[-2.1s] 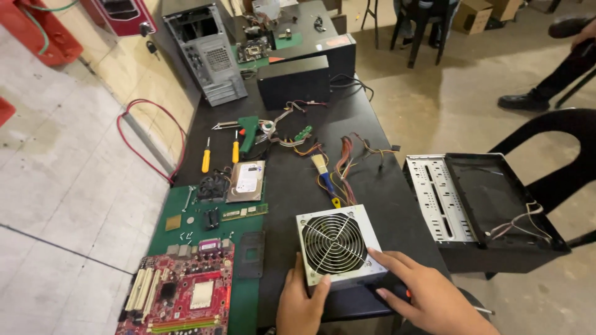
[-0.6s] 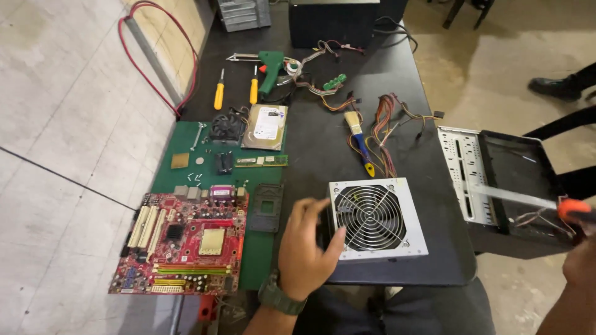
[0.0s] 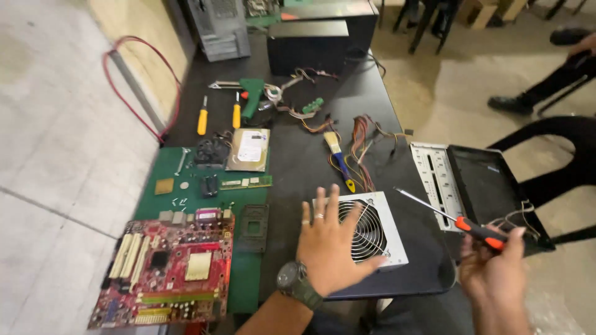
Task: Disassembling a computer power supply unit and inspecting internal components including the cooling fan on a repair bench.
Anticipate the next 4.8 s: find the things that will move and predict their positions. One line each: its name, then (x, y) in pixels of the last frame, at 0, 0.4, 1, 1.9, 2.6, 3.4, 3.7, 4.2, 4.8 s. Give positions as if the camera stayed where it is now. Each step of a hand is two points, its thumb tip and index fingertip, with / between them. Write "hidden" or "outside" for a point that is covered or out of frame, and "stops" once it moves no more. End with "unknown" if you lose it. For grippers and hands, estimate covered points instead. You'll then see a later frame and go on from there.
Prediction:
grey power supply unit with fan: (365, 231) (355, 232) (345, 234) (344, 232) (344, 232) (340, 224) (337, 228) (337, 226) (329, 224)
orange and black screwdriver: (463, 224) (448, 202) (441, 198) (440, 200) (445, 203) (368, 121) (358, 124) stops
blue and yellow paintbrush: (340, 161) (340, 161) (340, 161) (358, 170) (327, 119) stops
multicoloured power supply cable bundle: (363, 149) (363, 149) (363, 149) (363, 149) (363, 149) (363, 149) (363, 149) (390, 189) (407, 206)
left hand: (386, 259)/(359, 202) (358, 281)/(366, 215) (390, 262)/(355, 194) (375, 152)/(357, 147) (381, 140)/(359, 135) (358, 278)/(359, 206) (360, 280)/(358, 208) (356, 277)/(356, 208) (337, 274)/(340, 191)
right hand: (522, 230)/(498, 230) (482, 227)/(455, 233) (474, 225)/(445, 230) (477, 225)/(453, 219) (476, 223)/(452, 228) (381, 137)/(383, 140) (359, 134)/(366, 123) (358, 146)/(357, 146) (437, 215)/(435, 218)

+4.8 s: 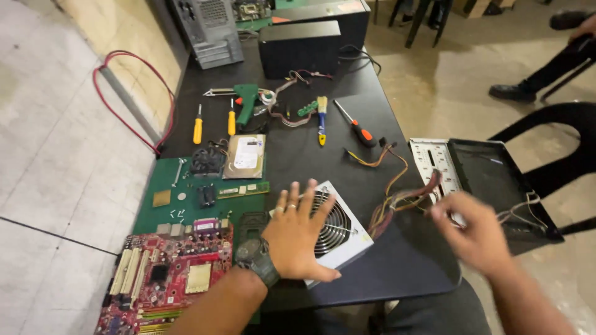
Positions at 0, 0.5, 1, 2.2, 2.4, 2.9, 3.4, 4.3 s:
grey power supply unit with fan: (325, 228) (325, 210) (317, 196) (315, 189) stops
multicoloured power supply cable bundle: (400, 199) (400, 199) (400, 199) (388, 205) (389, 204) (401, 205) (407, 207) (409, 221)
left hand: (335, 278)/(334, 194) (321, 262)/(348, 186) (312, 216)/(357, 212) (359, 281)/(352, 259) (360, 281)/(351, 260) (362, 278)/(353, 259) (398, 256)/(393, 242) (400, 226)/(408, 205)
right hand: (435, 213)/(433, 217) (421, 249)/(417, 255) (417, 252)/(417, 260) (383, 141)/(410, 142) (393, 141)/(399, 144) (424, 193)/(410, 188) (465, 193)/(451, 189) (436, 168)/(422, 164)

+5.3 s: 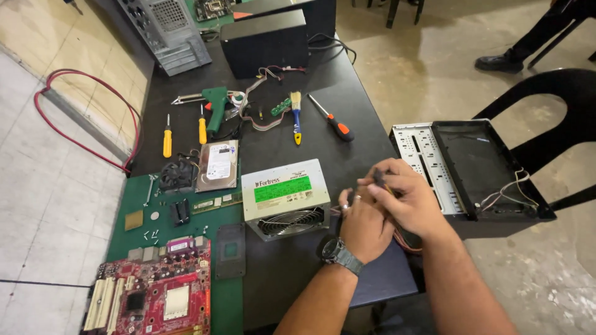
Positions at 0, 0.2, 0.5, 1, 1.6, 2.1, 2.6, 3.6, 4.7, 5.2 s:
multicoloured power supply cable bundle: (389, 212) (376, 203) (381, 202) (384, 212) (377, 204) (378, 213) (377, 217) (379, 211) (401, 218) (402, 212)
left hand: (396, 211)/(390, 194) (377, 206)/(381, 194) (387, 213)/(381, 222) (374, 218)/(377, 192) (375, 213)/(370, 201) (364, 213)/(361, 205) (358, 217)/(358, 214) (370, 215)/(363, 211) stops
right hand: (369, 189)/(367, 195) (375, 196)/(369, 186) (392, 210)/(388, 202) (386, 218)/(381, 209) (376, 219)/(370, 196) (390, 220)/(386, 216) (381, 230)/(392, 222) (389, 214)/(397, 212) (426, 220)/(434, 222) (433, 185)/(424, 188)

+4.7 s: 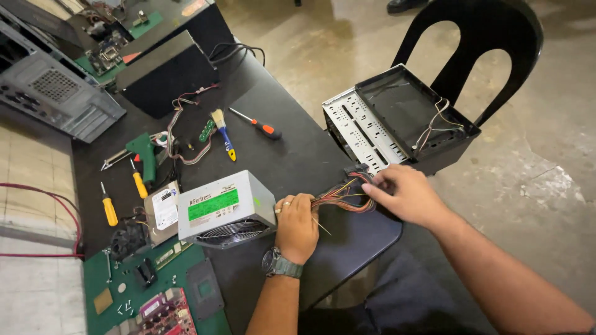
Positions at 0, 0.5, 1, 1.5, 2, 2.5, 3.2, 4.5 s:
multicoloured power supply cable bundle: (345, 195) (342, 190) (348, 188) (350, 199) (350, 201) (345, 197) (345, 202) (346, 208)
right hand: (365, 189)/(375, 186) (355, 156)/(352, 160) (365, 144)/(363, 158) (363, 176)/(366, 184) (378, 191)/(381, 202) (370, 201)/(361, 195) (368, 192)/(365, 190) (404, 249)/(414, 263)

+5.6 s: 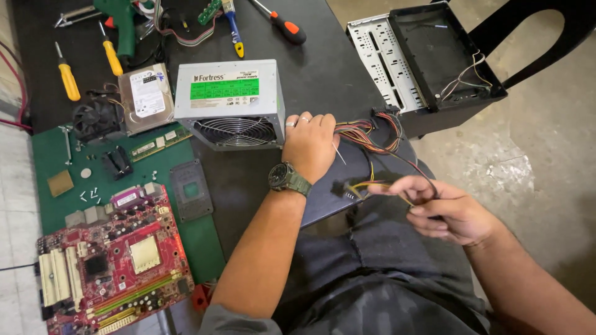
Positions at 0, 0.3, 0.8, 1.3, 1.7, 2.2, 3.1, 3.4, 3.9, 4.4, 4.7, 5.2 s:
right hand: (413, 213)/(393, 195) (471, 194)/(427, 202) (463, 180)/(432, 186) (462, 190)/(442, 195) (484, 150)/(478, 156) (539, 115)/(528, 103) (579, 126)/(557, 108) (520, 142)/(516, 160) (411, 146)/(402, 129) (367, 161)/(366, 131) (379, 154)/(379, 134) (402, 157)/(403, 147)

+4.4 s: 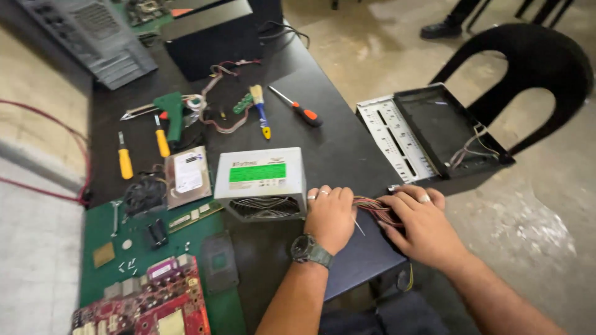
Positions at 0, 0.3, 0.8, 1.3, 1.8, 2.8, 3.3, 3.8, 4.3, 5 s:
multicoloured power supply cable bundle: (374, 207) (379, 207) (387, 210) (395, 204) (394, 197) (404, 192) (407, 195) (393, 187) (384, 189) (413, 194)
left hand: (355, 204)/(348, 205) (355, 207)/(349, 204) (354, 206)/(349, 202) (357, 204)/(349, 204) (358, 205)/(349, 205) (364, 186)/(359, 187) (362, 190)/(359, 188) (366, 188)/(359, 188) (365, 193)/(358, 189) (387, 191)/(385, 189)
right hand: (383, 228)/(380, 200) (394, 222)/(392, 203) (417, 224)/(417, 214) (434, 208)/(438, 216) (441, 195)/(433, 198) (445, 222)/(439, 227) (438, 225)/(431, 234) (417, 197)/(415, 171) (392, 201)/(402, 196) (423, 205)/(420, 187)

